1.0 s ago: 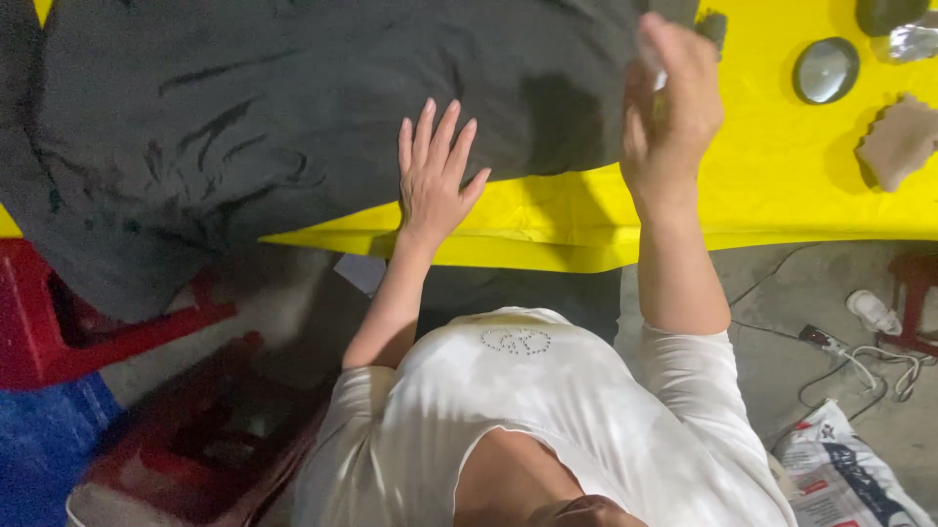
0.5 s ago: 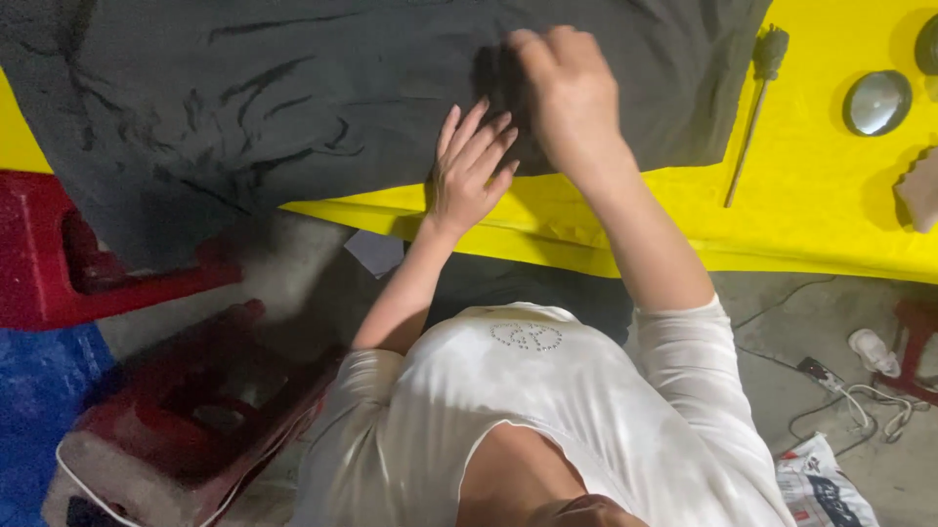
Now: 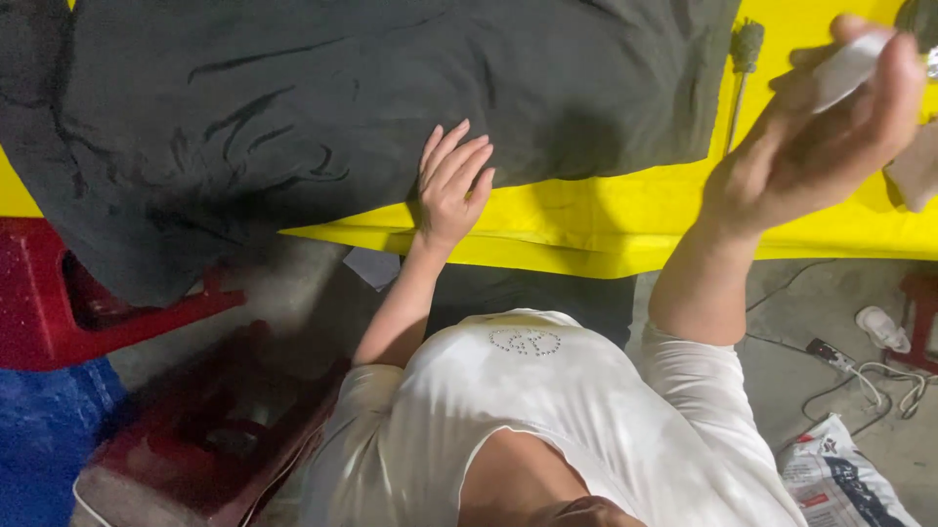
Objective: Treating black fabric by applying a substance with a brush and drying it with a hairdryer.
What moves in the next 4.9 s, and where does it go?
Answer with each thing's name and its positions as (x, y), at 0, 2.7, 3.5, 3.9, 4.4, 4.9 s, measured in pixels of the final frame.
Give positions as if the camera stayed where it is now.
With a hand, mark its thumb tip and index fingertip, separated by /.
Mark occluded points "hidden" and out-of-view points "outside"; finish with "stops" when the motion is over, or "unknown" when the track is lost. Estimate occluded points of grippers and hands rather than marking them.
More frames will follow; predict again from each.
small clear spray bottle: (847, 70) (845, 111) stops
blue hairdryer: hidden outside (671, 133) (931, 97) hidden hidden
left hand: (494, 163)/(493, 149) (493, 162)/(492, 144) (479, 155)/(454, 126) (477, 157)/(438, 129) (485, 154)/(450, 126) (483, 152)/(455, 126)
right hand: (800, 73)/(871, 53) (921, 230)/(937, 212) (686, 196)/(697, 197) (855, 198)/(862, 181) unknown

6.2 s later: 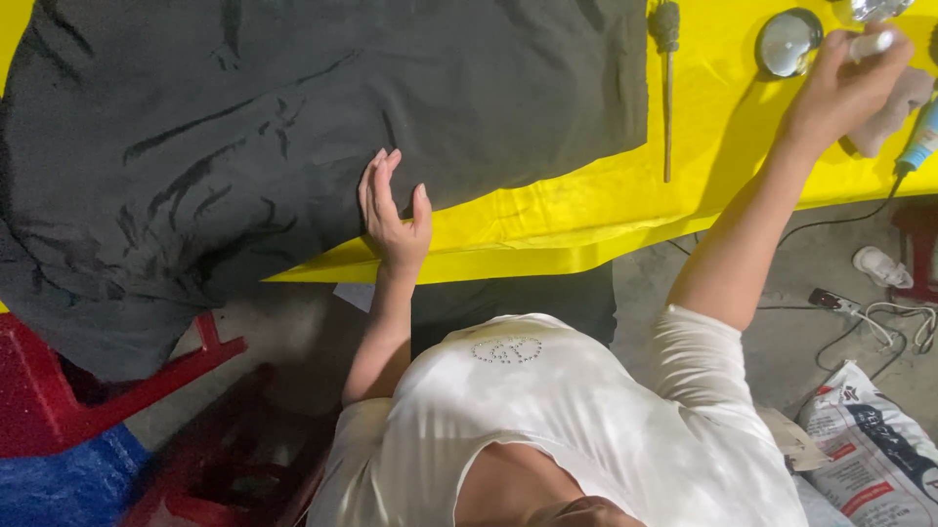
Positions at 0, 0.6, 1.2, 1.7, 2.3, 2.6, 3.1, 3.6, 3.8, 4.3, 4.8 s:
small clear spray bottle: (868, 47) (800, 80) stops
stick brush with dark swab head: (668, 88) (668, 88) (796, 5) outside (527, 79) (326, 138) (494, 61) (557, 50) (549, 47) (598, 52) (610, 37)
left hand: (419, 177)/(390, 161) (419, 177)/(392, 158) (420, 179)/(391, 160) (421, 184)/(388, 165) (418, 188)/(390, 168) (342, 168)/(307, 149) (336, 163)/(303, 137) (339, 163)/(306, 140) (340, 162)/(308, 140) (344, 162)/(314, 141) (341, 169)/(316, 147)
right hand: (849, 35)/(857, 36) (759, 88)/(831, 79) (771, 48)/(766, 34) (784, 13)/outside (630, 55)/(658, 12) (440, 162)/(414, 126) (579, 123)/(559, 71) (614, 114)/(602, 68) (616, 116)/(603, 65) (649, 113)/(644, 75) (657, 86)/(649, 44)

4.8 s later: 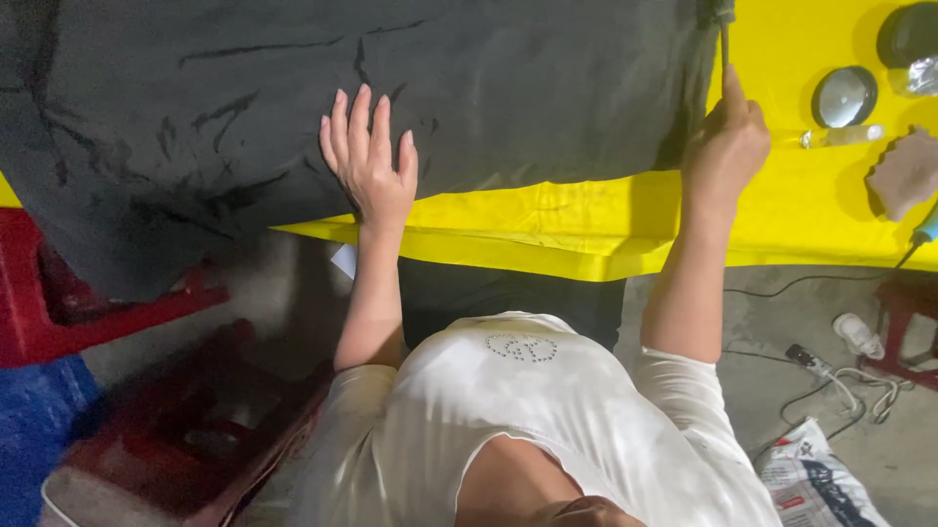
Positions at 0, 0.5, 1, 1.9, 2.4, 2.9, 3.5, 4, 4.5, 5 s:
stick brush with dark swab head: (725, 44) (585, 66) (558, 76) (689, 73) (748, 54) (694, 70) (500, 56) (484, 158) (508, 39) (739, 73)
left hand: (406, 125)/(389, 96) (409, 137)/(391, 111) (409, 144)/(397, 119) (414, 141)/(402, 118) (413, 140)/(402, 116) (410, 141)/(400, 117) (394, 151)/(395, 134) (375, 157)/(354, 134) (379, 157)/(359, 130) (387, 148)/(369, 125)
right hand: (722, 112)/(726, 70) (611, 149)/(597, 97) (591, 146)/(577, 106) (709, 140)/(704, 103) (751, 118)/(751, 83) (699, 149)/(696, 106) (541, 109)/(526, 77) (543, 184)/(516, 161) (551, 92)/(522, 55) (726, 135)/(738, 101)

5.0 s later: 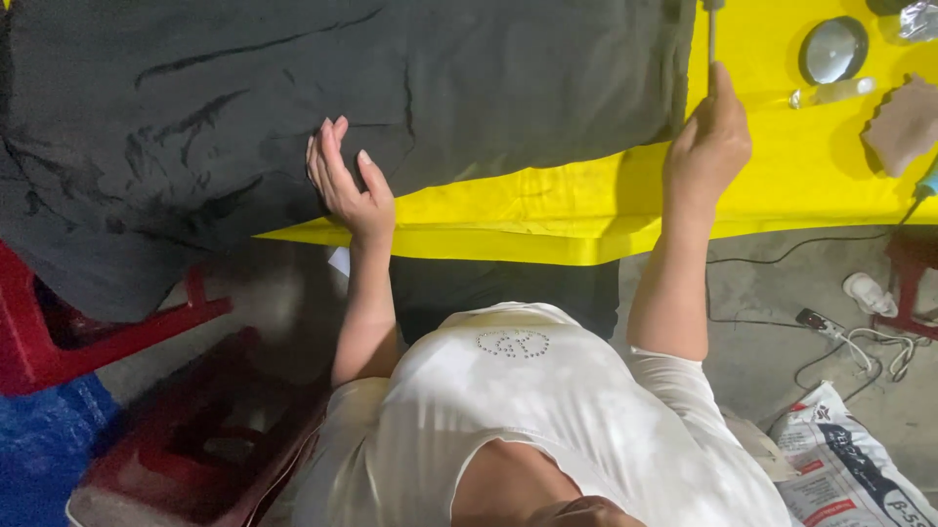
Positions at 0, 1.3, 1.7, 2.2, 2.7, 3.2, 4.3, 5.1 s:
small clear spray bottle: (834, 92) (834, 92) (834, 92) (834, 92) (834, 89) (677, 51) outside hidden
blue hairdryer: (928, 184) (928, 184) (928, 184) outside outside stops
stick brush with dark swab head: (712, 35) (710, 53) (724, 61) (741, 88) stops
left hand: (356, 148)/(334, 126) (403, 147)/(394, 125) (419, 143)/(410, 125) (418, 142)/(412, 121) (418, 140)/(411, 119) (411, 145)/(403, 125) stops
right hand: (707, 102)/(716, 65) (705, 116)/(719, 89) (718, 121)/(732, 104) outside (840, 77)/(903, 57) (658, 70)/(701, 7) outside unknown

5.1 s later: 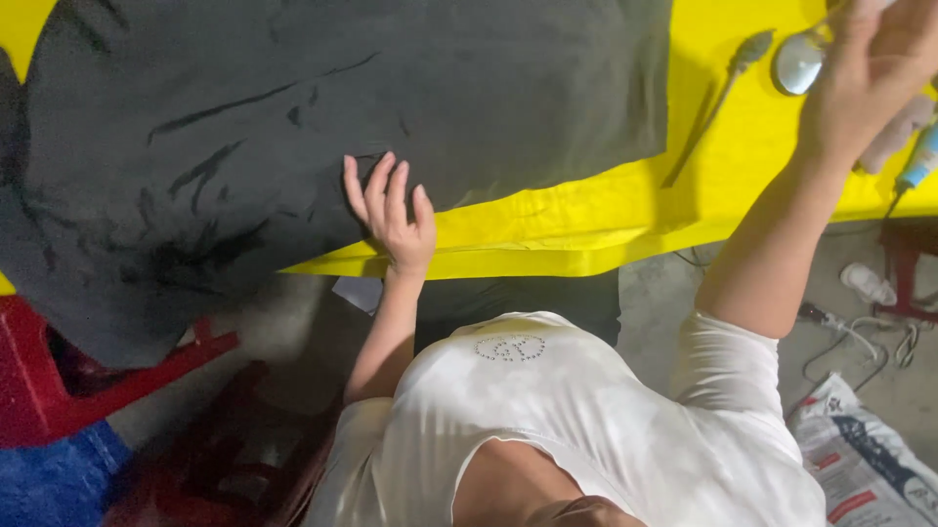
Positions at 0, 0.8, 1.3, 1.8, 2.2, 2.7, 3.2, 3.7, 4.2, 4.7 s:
small clear spray bottle: hidden (779, 85) (779, 85) (779, 85) (779, 85) (779, 85) (779, 85) (779, 85) (808, 87) (797, 90)
blue hairdryer: (922, 155) (922, 155) outside (787, 70) (480, 126) (750, 162) (924, 120) outside stops
left hand: (414, 183)/(404, 165) (418, 182)/(409, 164) (420, 180)/(411, 163) (411, 185)/(402, 168) (426, 183)/(422, 171) (427, 185)/(421, 169) (430, 186)/(422, 168) (427, 178)/(419, 163) stops

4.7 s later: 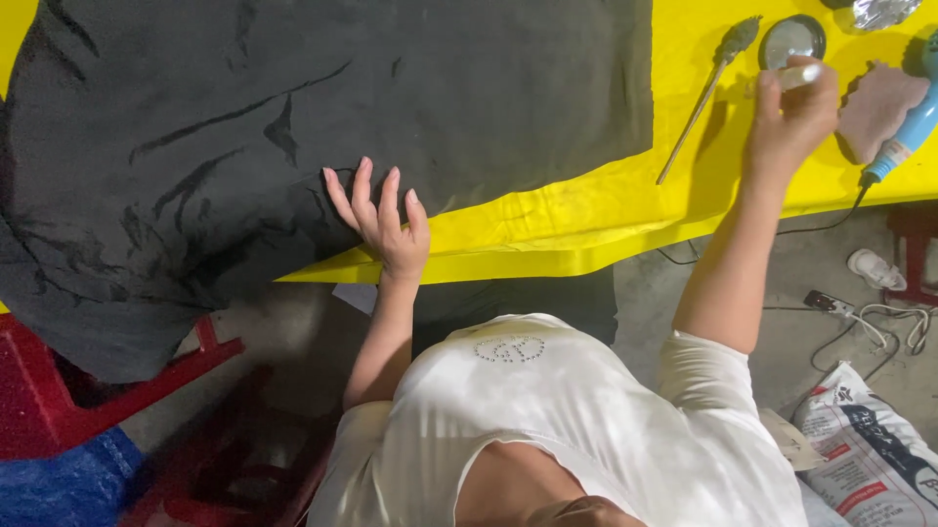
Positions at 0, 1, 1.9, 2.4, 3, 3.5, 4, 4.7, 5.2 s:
stick brush with dark swab head: (706, 94) (706, 77) (909, 32) (883, 31) (879, 47) (801, 57) (701, 70) (607, 103) (484, 168)
left hand: (403, 185)/(395, 169) (405, 186)/(396, 171) (409, 185)/(400, 170) (415, 185)/(405, 170) (420, 188)/(410, 171) (401, 203)/(391, 186) (407, 208)/(399, 192) (412, 213)/(408, 198) (415, 204)/(412, 191)
right hand: (770, 73)/(789, 62) (694, 119)/(707, 92) (915, 45)/(913, 29) (884, 46)/(887, 29) (878, 62)/(881, 49) (905, 73)/(885, 71) (702, 139)/(709, 122) (588, 176)/(582, 162) (527, 204)/(513, 185)

